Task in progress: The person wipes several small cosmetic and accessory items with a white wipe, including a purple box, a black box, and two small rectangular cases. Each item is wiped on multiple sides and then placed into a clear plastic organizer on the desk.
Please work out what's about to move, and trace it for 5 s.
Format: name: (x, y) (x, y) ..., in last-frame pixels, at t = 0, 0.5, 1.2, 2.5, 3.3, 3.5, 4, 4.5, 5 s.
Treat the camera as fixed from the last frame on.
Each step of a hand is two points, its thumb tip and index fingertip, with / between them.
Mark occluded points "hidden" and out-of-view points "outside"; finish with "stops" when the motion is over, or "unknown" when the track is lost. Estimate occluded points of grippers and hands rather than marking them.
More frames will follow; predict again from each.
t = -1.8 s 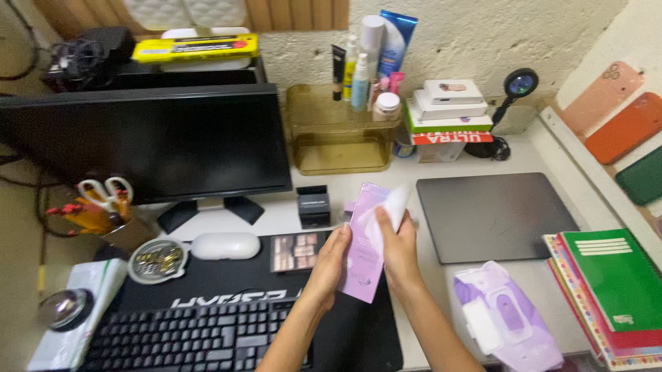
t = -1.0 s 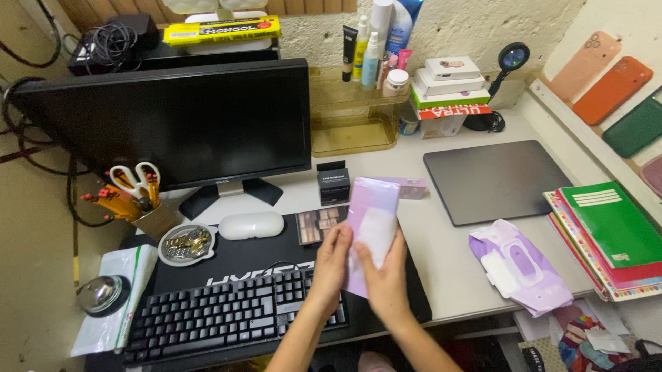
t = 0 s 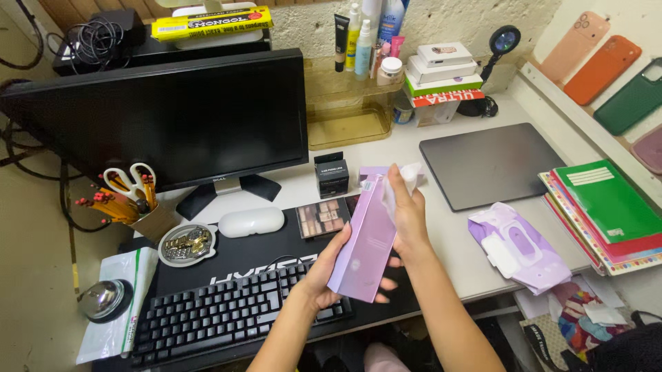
purple box: (365, 240) (364, 238) (338, 207) (348, 204) (365, 234) (359, 234) (357, 251) (358, 229) (328, 195)
white wipe: (408, 179) (396, 181) (390, 206) (362, 237) (386, 183) (376, 184) (360, 186) (377, 170) (352, 222)
left hand: (344, 224)/(389, 237) (353, 220)/(385, 242) (333, 201)/(325, 193) (330, 199)/(341, 183) (355, 217)/(358, 199) (352, 219)/(354, 201) (348, 226)/(347, 210) (339, 213)/(341, 195) (307, 186)/(320, 184)
right hand: (396, 170)/(384, 173) (394, 167)/(381, 170) (412, 192)/(393, 175) (358, 232)/(366, 206) (390, 170)/(385, 161) (375, 173)/(370, 166) (353, 182)/(350, 185) (382, 162)/(378, 147) (337, 215)/(345, 188)

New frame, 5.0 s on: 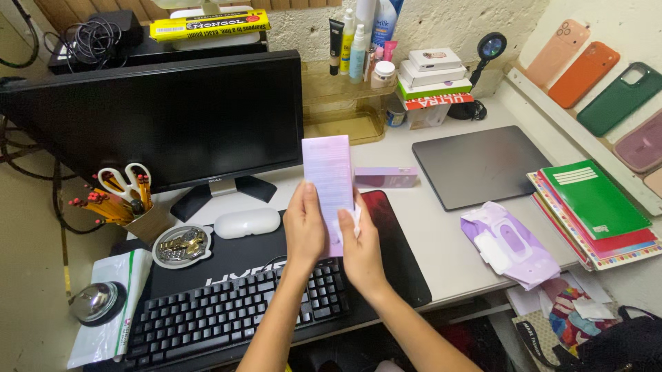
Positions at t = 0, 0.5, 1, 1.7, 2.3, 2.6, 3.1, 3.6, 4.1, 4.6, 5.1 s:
purple box: (330, 193) (337, 202) (352, 229) (349, 170) (385, 127) (391, 114) (400, 77) (376, 54) (328, 53) (325, 65) (341, 56)
white wipe: (355, 219) (342, 250) (347, 209) (367, 225) (409, 179) (422, 152) (446, 68) (403, 20) (348, 92) (350, 96) (363, 86)
left hand: (309, 185)/(322, 184) (324, 195)/(324, 174) (335, 202)/(363, 200) (350, 164)/(359, 160) (393, 130)/(382, 125) (391, 111)/(373, 99) (376, 99)/(356, 88) (363, 88)/(356, 73) (327, 71)/(316, 61) (326, 79)/(311, 55) (323, 70)/(323, 49)
right hand: (340, 212)/(347, 186) (338, 233)/(355, 191) (347, 180)/(352, 140) (369, 198)/(380, 173) (416, 151)/(403, 145) (424, 132)/(419, 123) (432, 61)/(437, 37) (387, 25)/outside (344, 82)/(346, 61) (342, 86)/(344, 63) (358, 75)/(361, 55)

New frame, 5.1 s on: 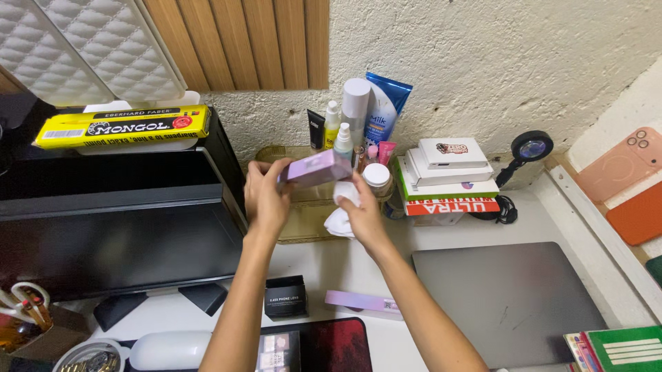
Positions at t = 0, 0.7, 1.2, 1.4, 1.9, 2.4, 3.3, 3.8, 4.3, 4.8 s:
purple box: (316, 170) (312, 187) (317, 189) (325, 181) (360, 239) (350, 226) (335, 203) (333, 203) hidden hidden
purple box: (362, 304) (362, 304) (362, 304) (362, 304) (362, 304) (362, 304) (362, 304) (362, 304) (362, 304) (378, 314)
white wipe: (342, 211) (347, 229) (354, 226) (369, 229) (392, 270) (367, 262) (357, 236) (357, 237) (368, 255) (409, 292)
left hand: (288, 188)/(289, 163) (293, 195)/(299, 174) (288, 195)/(292, 174) (288, 192)/(297, 167) (342, 252)/(336, 230) (320, 236)/(324, 219) (326, 213)/(307, 208) (328, 208)/(307, 196) (345, 241)/(323, 227) (341, 313)/(346, 289)
right hand: (337, 197)/(346, 167) (342, 219)/(350, 187) (350, 218)/(355, 187) (366, 219)/(369, 193) (393, 263)/(395, 243) (365, 253)/(376, 231) (361, 217)/(356, 215) (361, 222)/(352, 221) (371, 242)/(369, 226) (412, 275)/(406, 262)

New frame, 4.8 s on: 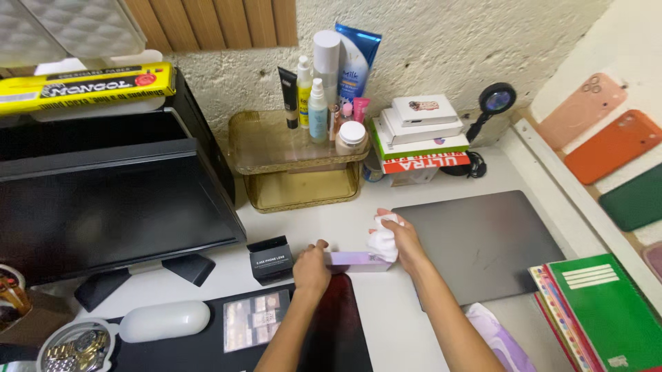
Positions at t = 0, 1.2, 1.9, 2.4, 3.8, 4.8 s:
purple box: (356, 261) (311, 354) outside outside outside outside
white wipe: (383, 239) (356, 347) outside outside outside outside
left hand: (322, 264)/(325, 242) (318, 356)/(285, 324) outside outside (275, 353)/(328, 303) (306, 327)/(324, 289)
right hand: (385, 222)/(379, 212) (366, 346)/(353, 326) outside outside outside outside

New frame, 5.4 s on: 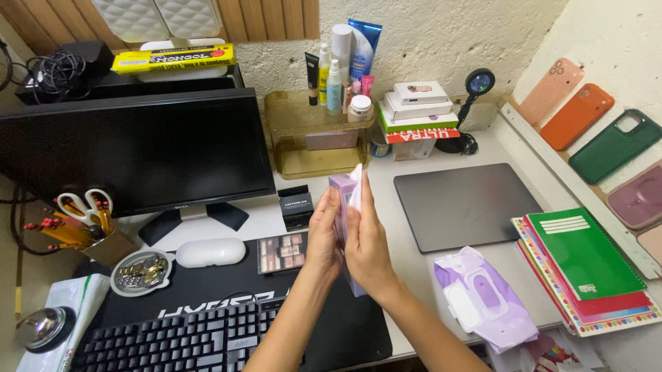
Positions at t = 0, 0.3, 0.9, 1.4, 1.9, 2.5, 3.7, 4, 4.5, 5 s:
purple box: (348, 229) (346, 235) (327, 214) (327, 217) (343, 229) (350, 248) (346, 249) (340, 260) (331, 280) (288, 280)
white wipe: (355, 188) (348, 174) (330, 225) (335, 260) (343, 220) (367, 205) (347, 247) (351, 243) (337, 250) (307, 247)
left hand: (333, 192)/(346, 184) (333, 193)/(345, 188) (305, 186)/(326, 189) (303, 177)/(325, 180) (328, 194)/(342, 199) (342, 212)/(347, 200) (340, 262)/(331, 256) (347, 269)/(334, 259) (321, 255)/(324, 251) (268, 231)/(299, 237)
right hand: (352, 208)/(366, 173) (349, 193)/(351, 161) (328, 250)/(337, 207) (325, 289)/(338, 242) (334, 245)/(353, 201) (358, 216)/(369, 182) (335, 279)/(334, 251) (349, 265)/(346, 241) (336, 272)/(339, 242) (259, 306)/(278, 241)

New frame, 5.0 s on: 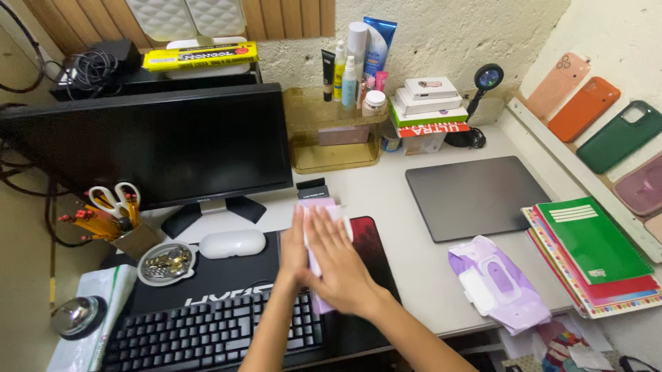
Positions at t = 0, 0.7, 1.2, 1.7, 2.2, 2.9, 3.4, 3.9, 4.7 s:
purple box: (317, 253) (320, 228) (342, 217) (366, 183) (369, 184) (377, 157) (383, 152) (391, 164) (382, 172)
white wipe: (337, 220) (365, 219) (388, 193) (380, 178) (377, 168) (379, 157) (394, 152) (425, 135) (420, 149)
left hand: (296, 208)/(322, 216) (277, 215)/(283, 221) (314, 213)/(320, 198) (359, 208)/(358, 184) (370, 200)/(364, 180) (353, 171)/(356, 168) (351, 170)/(375, 165) (369, 172)/(374, 170) (366, 172)/(361, 168)
right hand: (295, 273)/(309, 215) (341, 228)/(353, 204) (391, 194)/(383, 184) (376, 190)/(373, 171) (380, 184)/(368, 166) (364, 184)/(361, 158) (383, 175)/(394, 146) (414, 145)/(432, 126) (423, 142)/(415, 139)

